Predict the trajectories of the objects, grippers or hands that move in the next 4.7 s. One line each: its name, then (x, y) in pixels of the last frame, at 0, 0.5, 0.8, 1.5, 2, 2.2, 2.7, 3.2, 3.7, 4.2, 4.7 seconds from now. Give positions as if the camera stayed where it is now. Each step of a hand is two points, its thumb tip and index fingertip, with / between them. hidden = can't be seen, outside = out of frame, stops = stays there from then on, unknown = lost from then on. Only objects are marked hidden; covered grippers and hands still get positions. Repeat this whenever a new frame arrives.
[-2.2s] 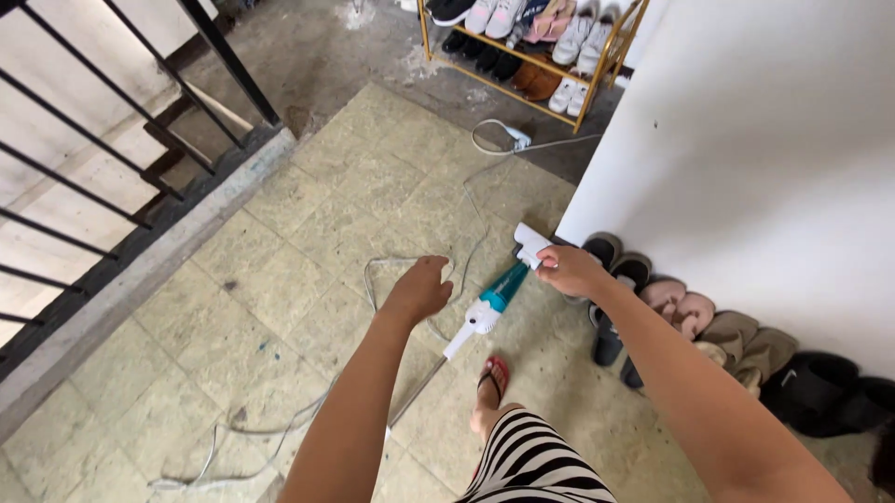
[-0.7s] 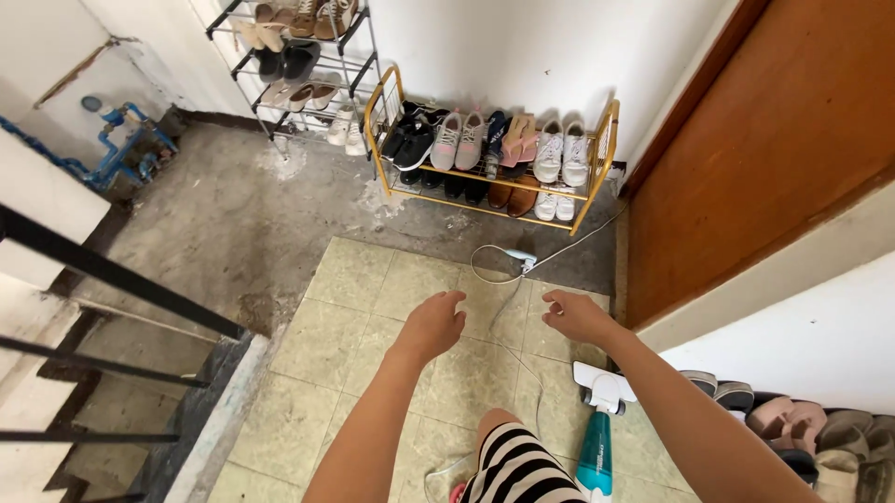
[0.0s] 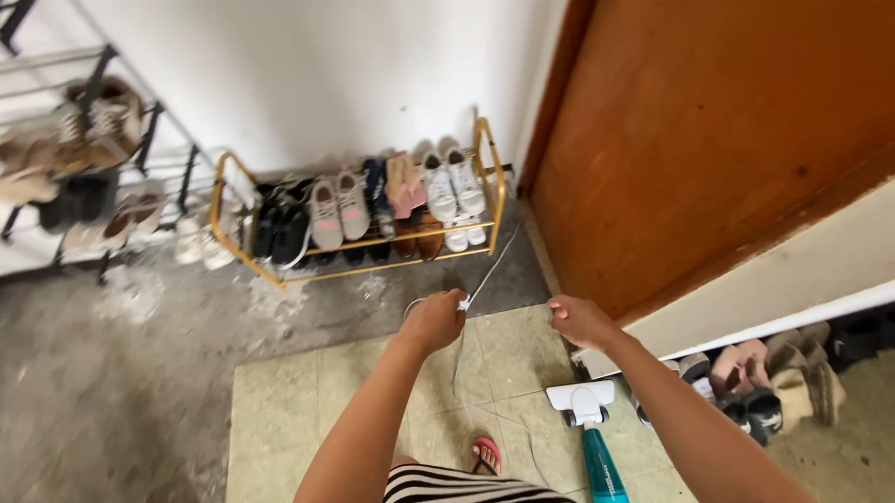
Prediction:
light blue and white power strip: (500, 311) (500, 311) (500, 311) (500, 311) (533, 316) (535, 307) (553, 282) (540, 283) (545, 274) stops
grey vacuum power cord with plug: (482, 409) (482, 409) (482, 409) (482, 409) (534, 327) (536, 318) (584, 345) (584, 391) outside stops
left hand: (461, 313)/(462, 298) (468, 288)/(470, 286) (481, 300)/(494, 296) (506, 321)/(525, 316) (513, 327)/(527, 313) (531, 325)/(531, 307) (560, 288)/(550, 278) (533, 304)/(541, 291) (548, 332)/(558, 323) (567, 370)/(583, 361) outside/(669, 501)
right hand: (553, 323)/(552, 305) (541, 350)/(553, 341) (529, 360)/(541, 353) (518, 349)/(528, 339) (525, 341)/(539, 339) (524, 326)/(539, 320) (574, 348)/(587, 339) (578, 381)/(599, 390) (569, 399)/(586, 403) (581, 480)/(597, 490) outside

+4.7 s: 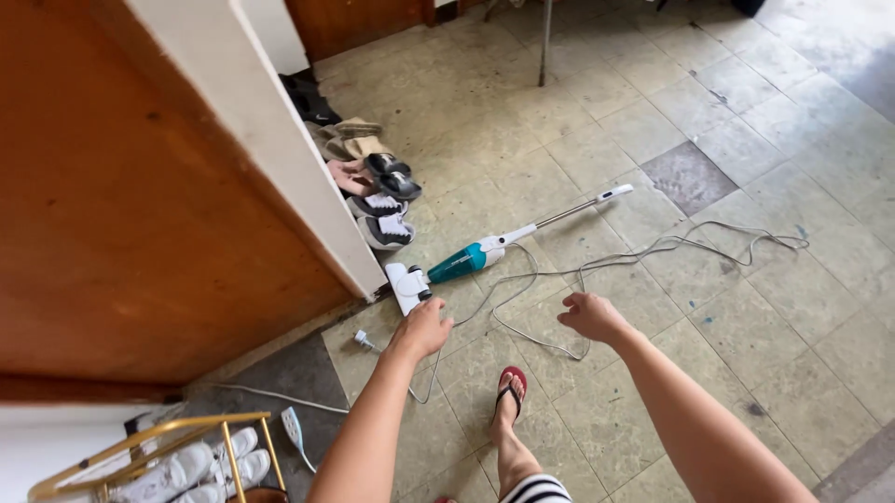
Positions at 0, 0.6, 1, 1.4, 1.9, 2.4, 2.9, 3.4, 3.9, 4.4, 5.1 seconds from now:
teal and white stick vacuum cleaner: (485, 253) (485, 253) (485, 253) (485, 253) (485, 253) (485, 253) (485, 253) (485, 253) (485, 253) (485, 253) (462, 330)
left hand: (451, 319)/(440, 303) (462, 241)/(459, 230) (501, 184)/(503, 174) (517, 132)/(521, 125) (580, 103)/(584, 98) (626, 103)/(631, 102) (616, 87)/(627, 88) (591, 122)/(599, 127) (542, 205)/(553, 215) (530, 258)/(543, 266) (523, 269)/(544, 266)
right hand: (559, 320)/(567, 305) (547, 265)/(554, 256) (555, 226)/(566, 221) (562, 189)/(576, 188) (615, 169)/(629, 172) (661, 174)/(672, 180) (642, 197)/(655, 210) (562, 205)/(569, 222) (490, 263)/(494, 280) (492, 311)/(499, 318) (494, 316)/(501, 317)

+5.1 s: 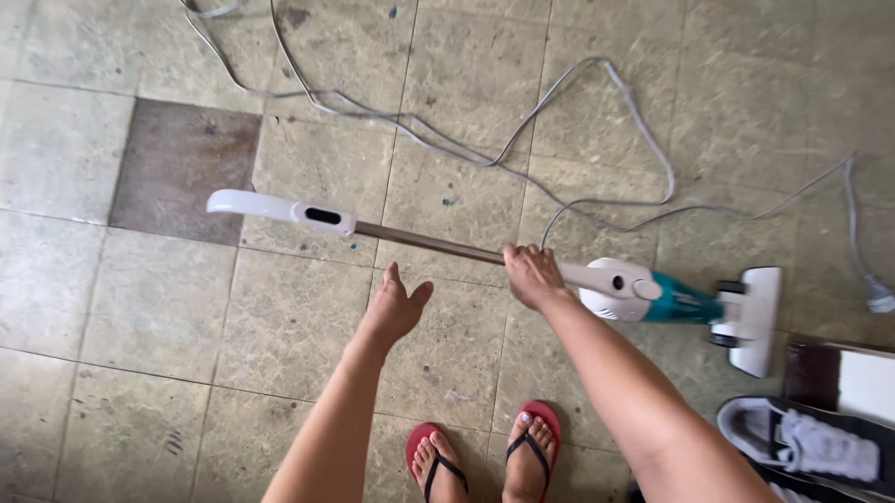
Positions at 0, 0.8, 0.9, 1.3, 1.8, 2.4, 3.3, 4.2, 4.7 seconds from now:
teal and white stick vacuum cleaner: (618, 288) outside outside hidden outside outside outside hidden hidden
grey vacuum power cord with plug: (496, 162) (496, 162) (496, 162) (496, 162) (424, 223) (457, 207) (415, 276) (326, 277) (332, 270)
left hand: (430, 285)/(389, 262) (229, 303)/(205, 309) (205, 344)/(175, 353) outside outside outside outside outside outside
right hand: (528, 266)/(515, 257) (430, 355)/(394, 310) (386, 379)/(338, 317) (189, 495)/(148, 447) (228, 468)/(187, 406) (300, 407)/(289, 361) outside unknown

